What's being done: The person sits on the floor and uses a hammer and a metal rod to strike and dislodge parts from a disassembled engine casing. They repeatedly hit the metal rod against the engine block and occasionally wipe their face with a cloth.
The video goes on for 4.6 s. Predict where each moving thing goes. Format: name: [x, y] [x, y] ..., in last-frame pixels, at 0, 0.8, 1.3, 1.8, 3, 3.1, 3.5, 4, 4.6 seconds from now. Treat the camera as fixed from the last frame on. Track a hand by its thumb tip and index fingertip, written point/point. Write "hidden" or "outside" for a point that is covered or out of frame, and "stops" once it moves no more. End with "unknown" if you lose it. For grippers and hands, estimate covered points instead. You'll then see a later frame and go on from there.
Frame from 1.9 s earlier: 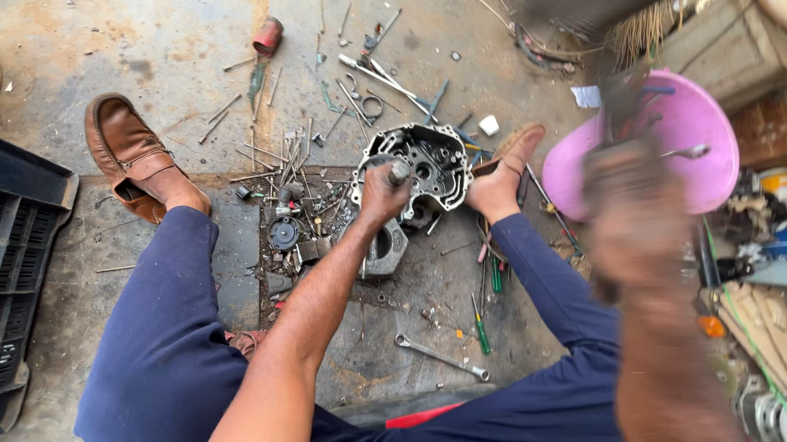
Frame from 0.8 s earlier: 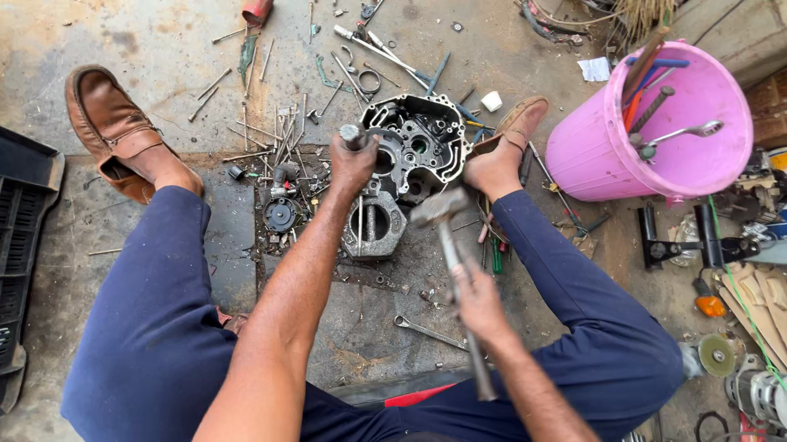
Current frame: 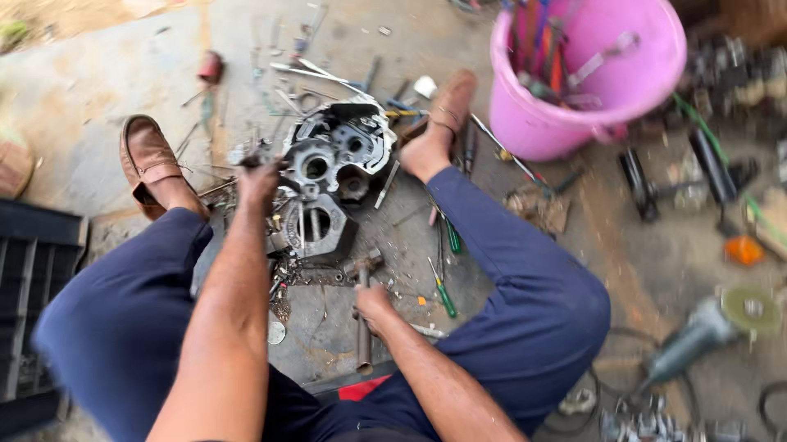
sledge hammer with metal handle: [364, 298] [370, 300] [374, 308] [383, 277] [377, 228] [377, 229] [376, 229] [355, 191] [437, 119]
metal rod chisel: [243, 160] [272, 155] [292, 143] [300, 137] [276, 131] [276, 132] [280, 137] [318, 157] [317, 147]
left hand: [282, 149]/[265, 147] [301, 154]/[293, 159] [312, 134]/[308, 155] [316, 127]/[308, 150] [294, 122]/[295, 135] [296, 122]/[296, 141] [299, 125]/[303, 143] [336, 158]/[326, 163] [327, 154]/[324, 154]
right hand: [352, 281]/[355, 283] [362, 287]/[362, 285] [368, 289]/[368, 295] [375, 272]/[384, 259] [365, 244]/[387, 210] [366, 245]/[386, 212] [364, 246]/[385, 213] [345, 221]/[362, 181] [394, 186]/[409, 167]

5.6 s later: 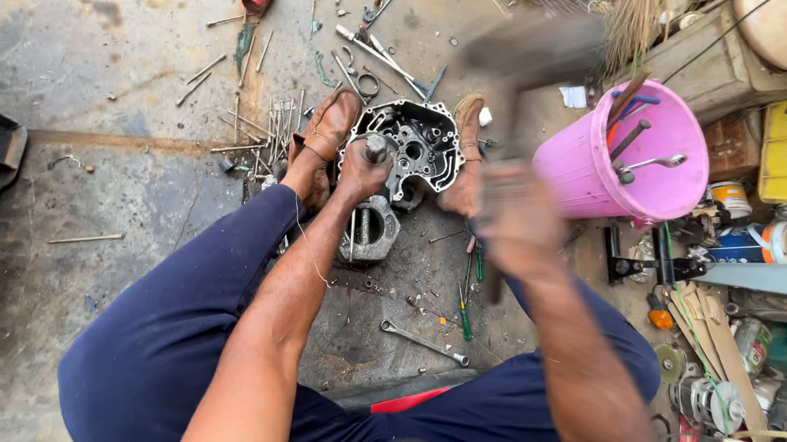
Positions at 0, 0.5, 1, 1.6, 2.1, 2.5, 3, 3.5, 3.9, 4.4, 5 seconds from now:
sledge hammer with metal handle: [514, 135] [672, 186] [577, 158] [700, 222] [471, 213] [487, 227] [468, 257] [459, 252] [395, 247] [400, 242] [374, 257]
metal rod chisel: [376, 147] [382, 164] [376, 166] [381, 162] [369, 155] [360, 143] [345, 145] [322, 132] [282, 116] [280, 114] [276, 112]
left hand: [390, 155]/[382, 160] [392, 170]/[386, 173] [386, 175]/[383, 170] [391, 167]/[389, 163] [385, 167]/[378, 160] [382, 152]/[369, 163] [374, 154]/[360, 163] [357, 134]/[343, 134] [324, 115]/[310, 117] [322, 117]/[313, 132] [324, 109]/[315, 121]
right hand: [502, 181]/[489, 177] [709, 142]/[661, 136] [574, 192]/[562, 186] [417, 185]/[414, 173] [475, 228]/[464, 237] [498, 243]/[472, 253] [475, 268]/[459, 279] [466, 252]/[450, 262] [390, 237]/[396, 250] [401, 230]/[400, 242] [370, 259]/[385, 259]

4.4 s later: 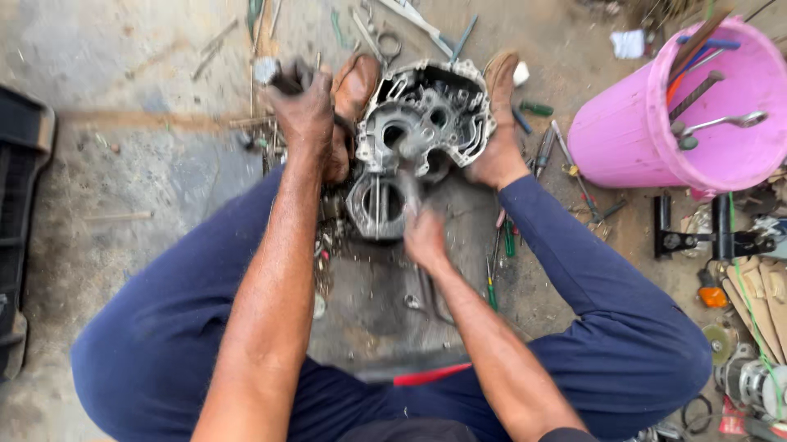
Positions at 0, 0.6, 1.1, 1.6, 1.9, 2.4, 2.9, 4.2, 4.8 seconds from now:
sledge hammer with metal handle: [416, 209] [389, 223] [443, 274] [454, 264] [461, 265] [462, 266] [460, 265] [757, 74] [625, 104]
metal rod chisel: [274, 74] [271, 72] [343, 104] [342, 103] [333, 106] [331, 105] [355, 114] [398, 120] [399, 117]
left hand: [322, 74]/[311, 92] [324, 65]/[314, 79] [380, 109]/[362, 122] [380, 115]/[361, 125] [374, 115]/[357, 125] [372, 115]/[355, 126] [384, 120]/[374, 125] [406, 124]/[403, 116] [405, 121]/[401, 120]
right hand: [416, 196]/[416, 208] [384, 227]/[400, 226] [430, 273]/[431, 294] [430, 269]/[428, 290] [432, 270]/[429, 290] [433, 270]/[431, 293] [427, 270]/[426, 284] [429, 96]/[411, 106] [417, 143]/[420, 111]

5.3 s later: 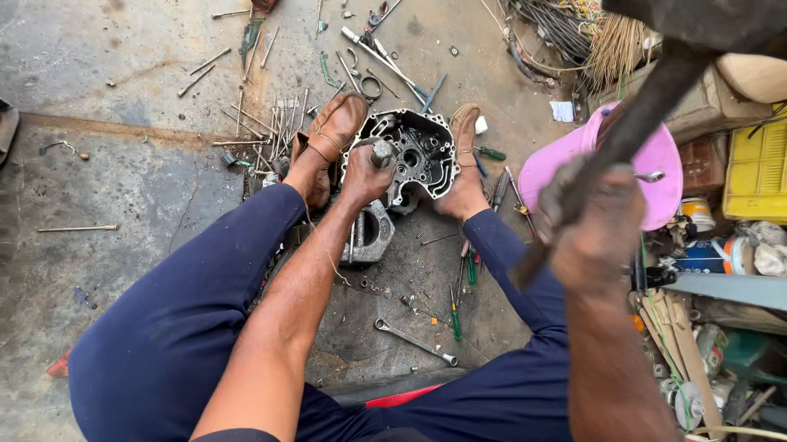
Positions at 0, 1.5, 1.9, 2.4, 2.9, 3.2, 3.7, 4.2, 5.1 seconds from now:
sledge hammer with metal handle: [639, 117] [414, 300] stops
metal rod chisel: [381, 153] [375, 72] [290, 135] [226, 176] [219, 181] [211, 183] [249, 171] [371, 215] [512, 379]
broken aluminium fragment: hidden hidden hidden hidden hidden [397, 238] [446, 295] [446, 295] [432, 289]
left hand: [392, 161]/[385, 163] [409, 85]/[385, 83] [358, 136]/[320, 150] [303, 170]/[253, 188] [307, 173]/[255, 190] [299, 174]/[251, 195] [294, 159]/[249, 189] [404, 208]/[361, 240] [559, 319]/[531, 367]
right hand: [601, 180]/[555, 189] [396, 285]/[401, 300] [391, 280]/[412, 268] [370, 218]/[373, 182] [370, 227]/[380, 183] [395, 252]/[405, 206] [470, 259]/[473, 247] [458, 258]/[463, 242] [402, 286]/[402, 271]

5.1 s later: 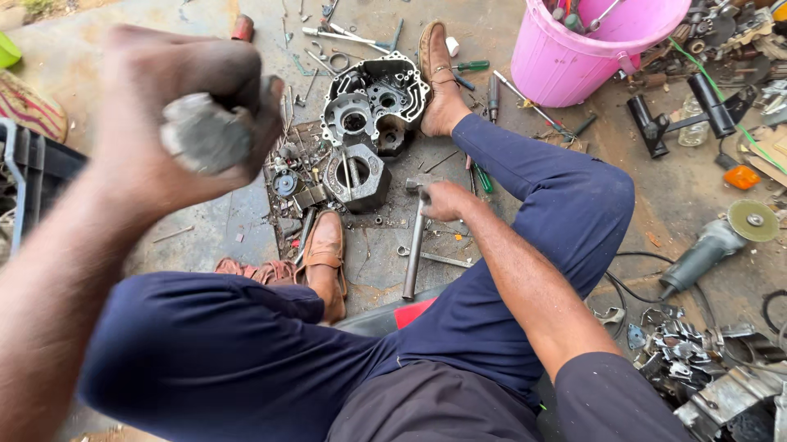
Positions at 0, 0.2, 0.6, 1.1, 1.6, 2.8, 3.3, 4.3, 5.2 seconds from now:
metal rod chisel: [209, 133] [256, 119] [179, 83] [300, 60] hidden hidden hidden [269, 22] [378, 175]
broken aluminium fragment: [463, 212] [463, 213] [462, 214] [455, 184] [630, 239] hidden hidden hidden hidden
small metal fragment: hidden hidden hidden hidden hidden [558, 226] [615, 256] hidden hidden
left hand: [272, 88]/[228, 122] [297, 84]/[261, 108] [251, 72]/[208, 86] [319, 74]/[285, 78] [510, 31]/[492, 35] [517, 23]/[506, 22] [526, 38]/[517, 37] [347, 46]/[307, 44] [339, 172]/[335, 168]
right hand: [423, 213]/[424, 201] [434, 220]/[434, 214] [466, 231]/[471, 196] [454, 199]/[467, 178] [645, 250]/[662, 218] [553, 222]/[560, 239] [600, 262]/[641, 264] [467, 155]/[478, 127] [384, 192]/[374, 212]

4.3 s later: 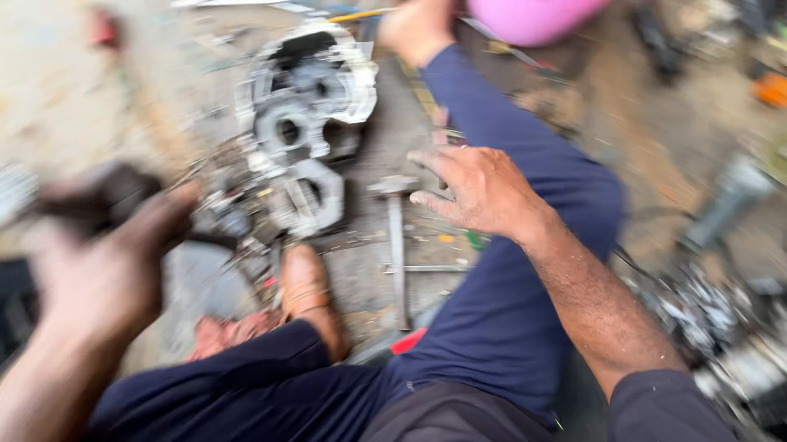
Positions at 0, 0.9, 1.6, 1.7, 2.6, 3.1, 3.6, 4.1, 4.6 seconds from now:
metal rod chisel: [98, 211] [335, 214] [337, 221] [336, 210] [342, 215] [347, 236] [368, 220] [387, 245] [389, 258]
engine casing: [307, 98] [307, 98] [278, 116] [270, 107] [302, 124] [287, 159] [288, 163] [294, 163] [299, 160]
left hand: [216, 166]/[163, 202] [293, 232]/[288, 223] [236, 144]/[222, 126] [234, 137]/[202, 113] [254, 146]/[228, 110] [251, 153]/[238, 154] [260, 151]/[244, 153] [262, 167]/[245, 155] [272, 163]/[249, 153]
right hand: [416, 196]/[415, 154] [349, 231]/[349, 254] [350, 236]/[365, 261] [346, 228]/[361, 255] [358, 234]/[368, 259] [359, 248]/[365, 234] [385, 223]/[395, 204] [401, 248]/[423, 240] [412, 258]/[416, 249]

